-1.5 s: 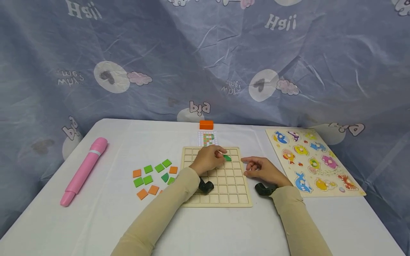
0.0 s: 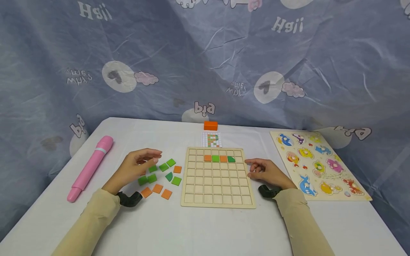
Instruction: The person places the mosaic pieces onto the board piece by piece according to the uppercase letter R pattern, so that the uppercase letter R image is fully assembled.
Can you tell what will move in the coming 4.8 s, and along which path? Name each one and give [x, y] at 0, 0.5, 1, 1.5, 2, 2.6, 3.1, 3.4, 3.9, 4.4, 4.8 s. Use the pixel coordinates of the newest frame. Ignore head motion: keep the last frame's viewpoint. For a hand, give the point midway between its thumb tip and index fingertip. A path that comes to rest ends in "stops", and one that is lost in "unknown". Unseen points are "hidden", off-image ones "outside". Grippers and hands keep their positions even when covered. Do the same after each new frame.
light green square tile: [152, 169] [152, 169] [152, 169] [153, 168] [152, 167] [154, 163] [166, 161] [180, 161] [199, 161] [207, 159] [208, 161]
left hand: [164, 158] [156, 157] [155, 166] [154, 170] [153, 169] [155, 165] [166, 163] [181, 162] [201, 162] [209, 159] [211, 161]

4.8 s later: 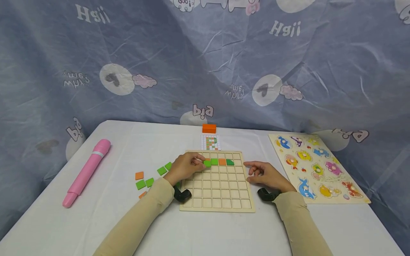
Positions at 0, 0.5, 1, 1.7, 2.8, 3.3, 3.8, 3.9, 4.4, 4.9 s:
orange square tile: [139, 176] [139, 176] [139, 176] [139, 176] [139, 176] [139, 176] [139, 174] [139, 175] [139, 174] [141, 167]
left hand: [210, 164] [209, 169] [209, 169] [201, 172] [159, 166] [145, 168] [139, 177] [139, 177] [140, 177] [142, 170]

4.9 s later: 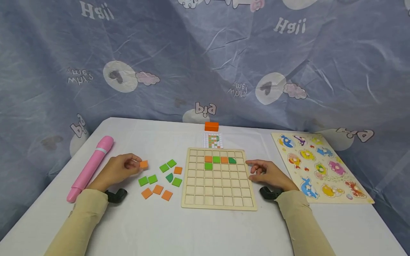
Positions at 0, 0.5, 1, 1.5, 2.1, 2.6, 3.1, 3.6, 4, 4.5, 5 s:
orange square tile: [144, 164] [163, 163] [187, 167] [203, 166] [209, 166] [207, 173] stops
left hand: [145, 167] [163, 166] [187, 169] [203, 168] [209, 168] [209, 173] [210, 174] [209, 174] [194, 164] [175, 153] [175, 160]

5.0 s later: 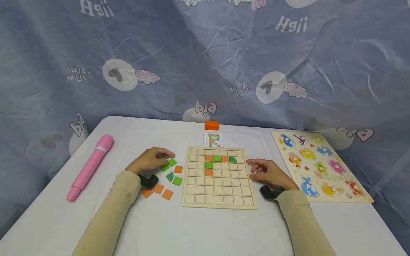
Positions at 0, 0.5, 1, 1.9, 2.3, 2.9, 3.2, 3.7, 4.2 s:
light green square tile: [172, 162] [174, 160] [173, 159] [180, 156] [193, 158] [213, 165] [216, 167] [217, 171] [218, 172]
left hand: [175, 159] [177, 161] [175, 161] [181, 157] [195, 160] [215, 166] [218, 169] [218, 172] [219, 174]

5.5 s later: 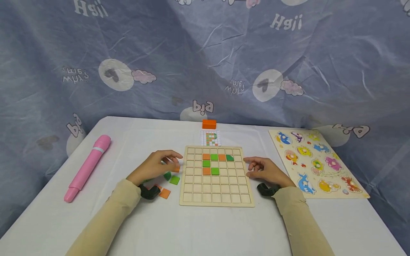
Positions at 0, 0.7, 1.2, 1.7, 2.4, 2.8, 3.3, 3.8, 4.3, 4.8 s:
orange square tile: [176, 169] [176, 169] [176, 169] [177, 168] [185, 163] [200, 161] [220, 163] [223, 165] [224, 167] [224, 171]
left hand: [184, 162] [179, 167] [178, 170] [178, 170] [186, 164] [202, 162] [222, 165] [225, 165] [226, 169] [225, 172]

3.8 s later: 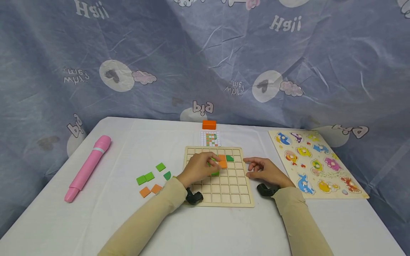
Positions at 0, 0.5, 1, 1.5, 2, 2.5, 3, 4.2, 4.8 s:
left hand: [225, 165] [226, 169] [225, 173] [226, 173] [225, 172] [213, 169] [180, 158] [167, 168] [172, 178]

